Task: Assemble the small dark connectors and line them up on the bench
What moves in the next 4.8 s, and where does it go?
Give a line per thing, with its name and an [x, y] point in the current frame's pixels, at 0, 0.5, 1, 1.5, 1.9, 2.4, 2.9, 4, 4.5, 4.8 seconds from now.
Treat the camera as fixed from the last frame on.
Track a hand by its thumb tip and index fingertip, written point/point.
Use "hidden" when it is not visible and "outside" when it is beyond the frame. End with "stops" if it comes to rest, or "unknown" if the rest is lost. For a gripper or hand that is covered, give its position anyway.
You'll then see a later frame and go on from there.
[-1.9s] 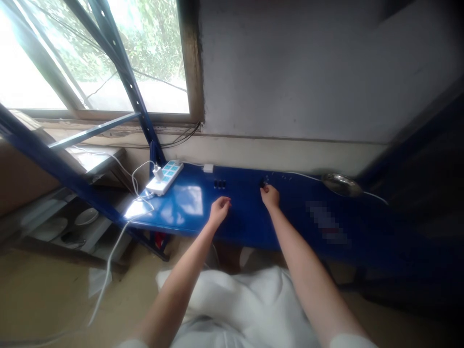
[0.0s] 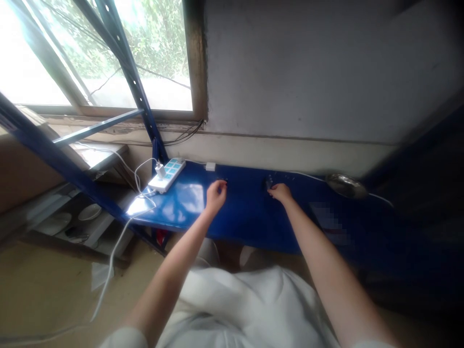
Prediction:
small dark connector: [226, 182] [226, 181] [227, 179] [231, 177] [239, 175] stops
left hand: [224, 186]/[228, 184] [227, 183]/[229, 179] [226, 182]/[228, 180] [232, 176]/[232, 176] [240, 175]/[240, 172] [235, 175]/[237, 176] [231, 168]/[233, 178] [238, 175]/[237, 175] stops
right hand: [268, 191]/[270, 191] [249, 190]/[249, 191] [241, 191]/[240, 192] [244, 189]/[244, 190] [256, 169]/[251, 180] [251, 172]/[249, 181] [251, 173]/[249, 179] [241, 178]/[240, 178] [237, 179]/[239, 180] [236, 183]/[238, 183]

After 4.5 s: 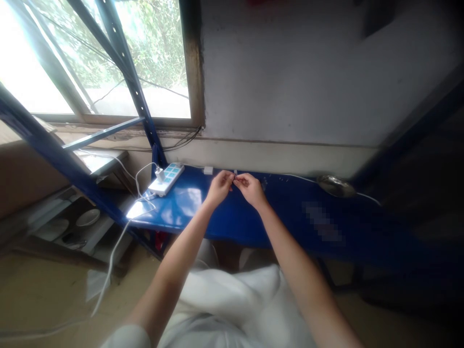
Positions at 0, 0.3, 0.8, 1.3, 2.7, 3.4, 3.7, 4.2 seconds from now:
small dark connector: [234, 177] [235, 179] [245, 178] [262, 190] stops
left hand: [235, 176]/[233, 179] [234, 178]/[233, 179] [227, 187]/[227, 188] [224, 201]/[225, 198] [225, 203]/[226, 201] [225, 203]/[226, 201] [225, 203]/[226, 201] [227, 191]/[229, 186]
right hand: [233, 181]/[235, 182] [232, 184]/[234, 185] [242, 179]/[243, 182] [262, 191]/[264, 192] [264, 194]/[263, 194] [264, 194]/[264, 195] [265, 196]/[265, 195] [257, 196]/[253, 190]

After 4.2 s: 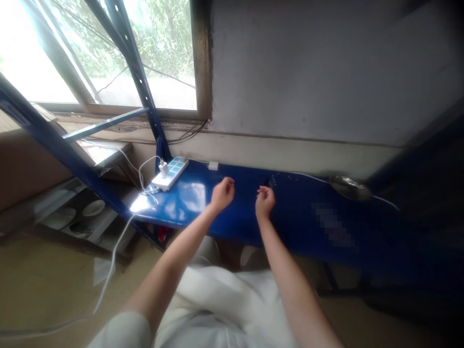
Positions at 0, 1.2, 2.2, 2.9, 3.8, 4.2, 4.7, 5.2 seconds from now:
small dark connector: hidden [238, 173] [243, 181] [243, 179] [240, 180] [232, 175] [242, 182] [257, 190]
left hand: [233, 188]/[235, 183] [239, 172]/[238, 171] [242, 180]/[241, 179] [240, 173]/[238, 184] [241, 180]/[237, 182] [232, 173]/[230, 178] [243, 177]/[241, 181] [234, 187]/[232, 187]
right hand: [264, 194]/[260, 188] [255, 195]/[250, 192] [251, 177]/[256, 186] [254, 174]/[254, 187] [252, 179]/[249, 185] [251, 182]/[253, 185] [241, 185]/[242, 185] [256, 189]/[257, 192]

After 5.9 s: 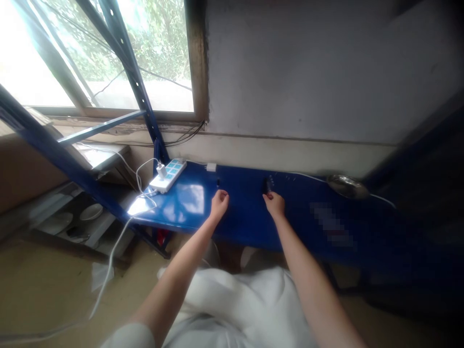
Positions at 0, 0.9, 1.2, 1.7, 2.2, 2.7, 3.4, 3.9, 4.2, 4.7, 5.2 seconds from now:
small dark connector: [218, 183] [218, 183] [218, 183] [218, 183] [218, 183] [218, 182] [235, 178] [236, 179] [236, 180] [233, 176] [231, 176]
left hand: [227, 197]/[227, 195] [225, 197]/[226, 196] [221, 196]/[221, 193] [219, 196]/[218, 193] [215, 183]/[214, 183] [219, 185]/[220, 182] [233, 174]/[232, 173] [233, 178]/[233, 175] [234, 177]/[235, 175] [233, 173]/[230, 184] [230, 171]/[228, 183]
right hand: [265, 195]/[265, 196] [270, 196]/[270, 197] [268, 198]/[270, 197] [261, 193]/[261, 191] [241, 195]/[238, 193] [241, 196]/[237, 194] [247, 185]/[243, 187] [241, 174]/[243, 186] [243, 174]/[245, 183] [244, 174]/[245, 185] [246, 177]/[247, 185]

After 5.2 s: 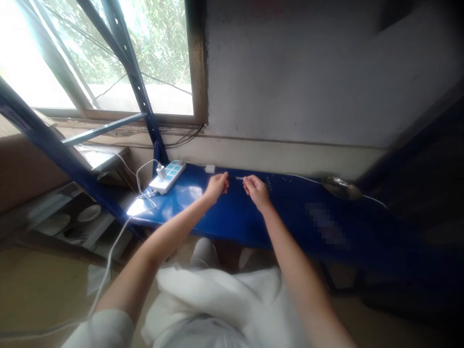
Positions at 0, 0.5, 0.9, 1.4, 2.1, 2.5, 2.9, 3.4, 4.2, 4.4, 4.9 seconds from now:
small dark connector: [230, 177] [230, 179] [237, 182] [236, 185] [259, 194] [263, 198] stops
thin silver connector insert: [240, 179] [246, 176] [240, 182] hidden hidden hidden hidden [268, 199] stops
left hand: [228, 172]/[227, 184] [231, 179]/[229, 180] [237, 182]/[235, 182] [237, 184]/[235, 186] [223, 189]/[225, 193] [227, 195]/[229, 200] [226, 197]/[228, 201] [225, 197]/[227, 201] [228, 197]/[230, 201] [240, 202]/[242, 198] [259, 206]/[265, 193]
right hand: [244, 178]/[245, 186] [253, 176]/[251, 178] [239, 183]/[239, 184] [236, 186]/[236, 188] [257, 194]/[259, 196] [262, 199]/[264, 200] [261, 200]/[262, 201] [267, 201]/[268, 201] [272, 205]/[272, 201] [272, 205]/[272, 200] [270, 205]/[268, 201]

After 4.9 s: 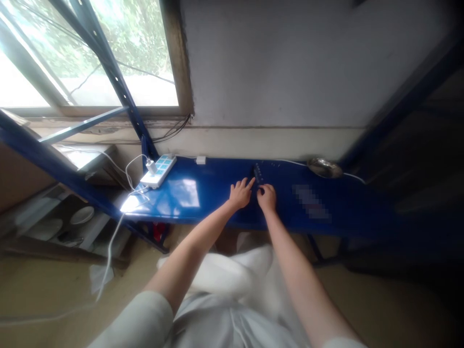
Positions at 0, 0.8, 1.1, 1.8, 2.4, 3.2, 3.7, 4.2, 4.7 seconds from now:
small dark connector: [254, 188] [250, 187] [249, 187] [235, 179] [232, 171] [226, 172] [225, 174] [231, 177] [234, 175]
thin silver connector insert: [260, 188] [258, 188] [258, 188] [256, 188] [243, 174] [237, 175] [238, 171] [236, 173] hidden
left hand: [250, 191]/[255, 179] [249, 189]/[249, 187] [247, 187]/[248, 187] [232, 180]/[230, 182] [229, 171]/[227, 174] [222, 172]/[221, 174] [224, 175]/[227, 164] [229, 180]/[232, 167] [235, 173]/[233, 173]
right hand: [261, 190]/[258, 187] [257, 192]/[255, 186] [257, 191]/[255, 186] [256, 191]/[254, 188] [247, 177]/[247, 176] [242, 177]/[243, 177] [239, 170]/[241, 171] [237, 171]/[239, 171] [236, 172]/[236, 174]

